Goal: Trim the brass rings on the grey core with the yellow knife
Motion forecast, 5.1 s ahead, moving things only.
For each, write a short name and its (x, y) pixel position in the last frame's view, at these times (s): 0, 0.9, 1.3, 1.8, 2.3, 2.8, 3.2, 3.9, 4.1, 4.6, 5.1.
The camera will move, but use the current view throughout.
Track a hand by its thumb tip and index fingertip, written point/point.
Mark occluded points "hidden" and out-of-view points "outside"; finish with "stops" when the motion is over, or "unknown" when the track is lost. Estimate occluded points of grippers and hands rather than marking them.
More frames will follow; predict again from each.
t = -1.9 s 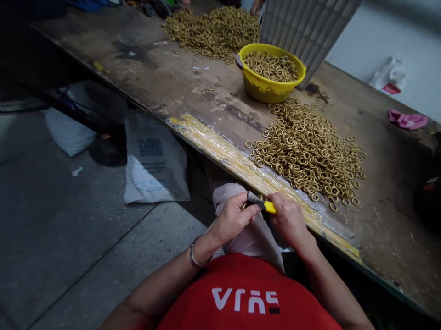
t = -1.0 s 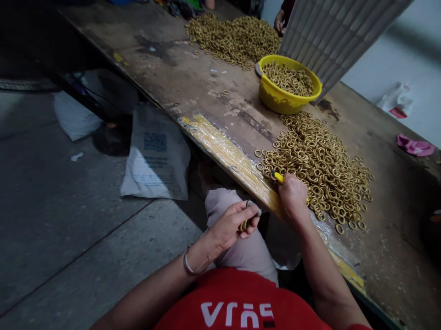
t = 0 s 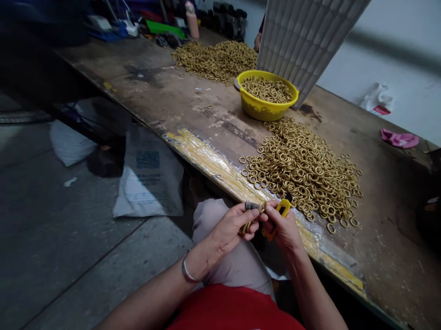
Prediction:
yellow utility knife: (282, 209) (271, 226) (288, 207) (281, 193) (289, 211) (305, 228) (286, 235) (309, 220) (307, 227) (313, 227) (310, 232)
bunch of brass rings: (245, 227) (248, 219) (256, 235) hidden hidden hidden hidden hidden hidden hidden hidden
bunch of brass rings: hidden hidden hidden hidden (272, 208) (285, 223) (281, 228) (282, 230) (282, 234) (285, 225) (287, 228)
left hand: (262, 212)/(262, 212) (263, 222)/(261, 224) (271, 248)/(267, 251) (275, 247)/(269, 249) (277, 205)/(271, 209) (288, 227)/(281, 226) (285, 228)/(279, 229) (278, 242)/(277, 242) (279, 243)/(276, 245) (279, 233)/(281, 219) (292, 231)/(283, 233)
right hand: (267, 205)/(265, 209) (274, 224)/(265, 220) (293, 212)/(286, 205) (282, 195)/(280, 193) (277, 208)/(276, 214) (291, 221)/(286, 221) (291, 237)/(282, 227) (296, 213)/(291, 218) (286, 227)/(281, 227) (294, 225)/(291, 225) (293, 226)/(290, 228)

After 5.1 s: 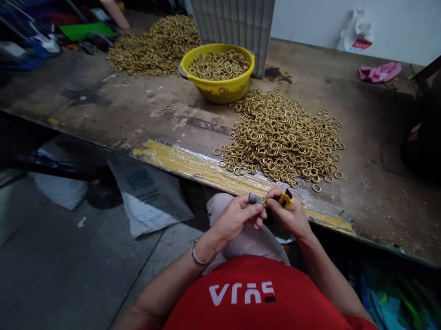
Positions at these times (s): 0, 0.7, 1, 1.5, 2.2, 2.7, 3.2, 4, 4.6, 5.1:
yellow utility knife: (285, 200) (281, 192) (299, 184) (288, 179) (278, 208) (285, 190) (292, 178) (278, 213) (300, 189) (292, 195)
bunch of brass rings: (264, 204) (266, 213) (259, 205) (249, 210) (252, 205) (269, 214) (247, 205) (250, 211) (257, 218) (245, 206)
left hand: (265, 205)/(262, 208) (266, 219)/(261, 224) (259, 207)/(257, 208) (256, 196)/(256, 205) (266, 208)/(263, 212) (267, 219)/(262, 226) (253, 198)/(257, 200) (264, 212)/(262, 217) (259, 222)/(253, 228) (260, 206)/(260, 205)
right hand: (269, 200)/(268, 202) (291, 197)/(283, 194) (295, 182)/(294, 184) (284, 179)/(282, 182) (279, 206)/(269, 203) (297, 196)/(291, 196) (290, 180)/(287, 182) (281, 212)/(269, 207) (300, 191)/(298, 189) (276, 196)/(278, 200)

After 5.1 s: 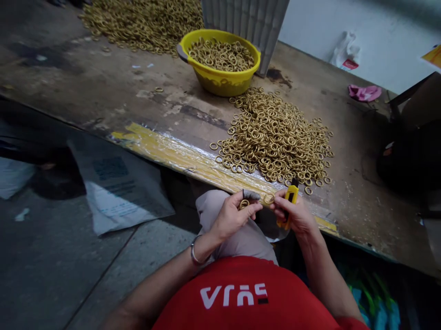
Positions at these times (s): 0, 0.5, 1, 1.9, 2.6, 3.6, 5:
yellow utility knife: (291, 196) (279, 205) (267, 213) (300, 199) (270, 214) (289, 185) (288, 191)
bunch of brass rings: (244, 204) (241, 209) (245, 212) (247, 214) (240, 211) (240, 219) (246, 217)
left hand: (260, 205)/(258, 204) (259, 209)/(253, 210) (259, 208)/(256, 213) (255, 200)/(257, 207) (257, 211)/(253, 212) (249, 208)/(247, 210) (260, 220)/(254, 222)
right hand: (276, 196)/(277, 200) (263, 206)/(264, 217) (272, 213)/(266, 212) (289, 198)/(291, 206) (269, 214)/(262, 212) (291, 186)/(291, 188) (288, 193)/(284, 191)

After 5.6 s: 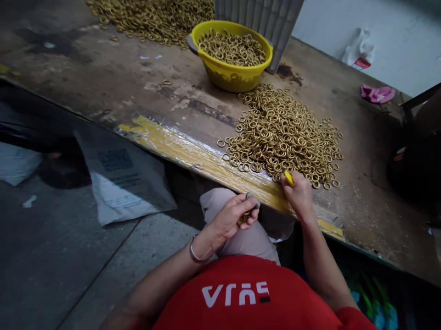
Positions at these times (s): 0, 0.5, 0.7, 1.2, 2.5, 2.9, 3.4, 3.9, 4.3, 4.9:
yellow utility knife: (288, 177) (292, 196) (294, 196) (278, 200) (297, 193) (296, 195) (294, 194) (274, 203) (275, 203) (286, 192)
bunch of brass rings: (244, 217) (251, 200) (255, 200) (257, 196) (255, 200) (246, 191) (251, 198) (250, 197) (250, 197) (251, 201)
left hand: (258, 200)/(255, 207) (268, 199)/(265, 200) (274, 202)/(271, 202) (275, 199)/(268, 201) (270, 206)/(266, 200) (261, 190)/(257, 193) (270, 201)/(264, 201) (265, 199)/(260, 201) (268, 201)/(261, 204) (265, 208)/(263, 207)
right hand: (284, 178)/(283, 180) (273, 197)/(272, 196) (274, 196)/(272, 196) (283, 203)/(272, 195) (280, 190)/(277, 192) (276, 195)/(274, 195) (275, 193)/(271, 192) (276, 200)/(270, 199) (278, 202)/(269, 199) (272, 193)/(268, 196)

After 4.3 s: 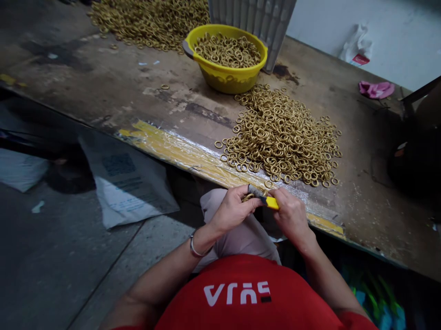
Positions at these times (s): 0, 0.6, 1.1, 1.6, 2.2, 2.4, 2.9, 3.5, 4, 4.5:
yellow utility knife: (272, 203) (282, 191) (283, 195) (277, 203) (299, 186) (294, 189) (276, 188) (288, 200) (276, 208) (287, 182)
bunch of brass rings: (247, 197) (248, 201) (236, 203) (243, 200) (259, 223) (267, 225) hidden hidden hidden hidden
left hand: (264, 201)/(257, 204) (261, 208)/(259, 207) (251, 201)/(248, 198) (263, 201)/(258, 203) (269, 229)/(263, 232) (272, 231)/(268, 231) (262, 204)/(258, 209) (271, 208)/(267, 209) (270, 208)/(266, 213) (265, 204)/(262, 207)
right hand: (276, 201)/(267, 198) (268, 192)/(265, 195) (270, 190)/(264, 191) (266, 198)/(257, 194) (302, 191)/(296, 187) (292, 190)/(288, 189) (275, 190)/(270, 192) (277, 199)/(275, 204) (278, 205)/(273, 204) (291, 185)/(289, 185)

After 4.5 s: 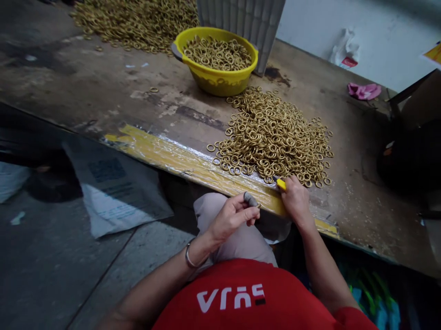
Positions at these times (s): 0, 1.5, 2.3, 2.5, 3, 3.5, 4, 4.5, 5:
yellow utility knife: (281, 184) (271, 184) (280, 198) (271, 215) (284, 194) (280, 191) (275, 205) (264, 212) (281, 193)
bunch of brass rings: (257, 207) (254, 207) (245, 210) (246, 210) (249, 222) (236, 203) (237, 208) (239, 212) (250, 218)
left hand: (258, 208)/(255, 210) (260, 209)/(253, 211) (259, 213)/(255, 215) (261, 210)/(256, 212) (258, 225)/(253, 227) (250, 202)/(250, 203) (253, 206)/(249, 208) (255, 211)/(250, 210) (252, 219)/(246, 223)
right hand: (286, 187)/(283, 186) (279, 188)/(272, 185) (266, 200)/(269, 211) (270, 213)/(268, 216) (287, 199)/(283, 196) (265, 192)/(266, 199) (258, 204)/(259, 214) (265, 208)/(261, 209) (285, 199)/(279, 198)

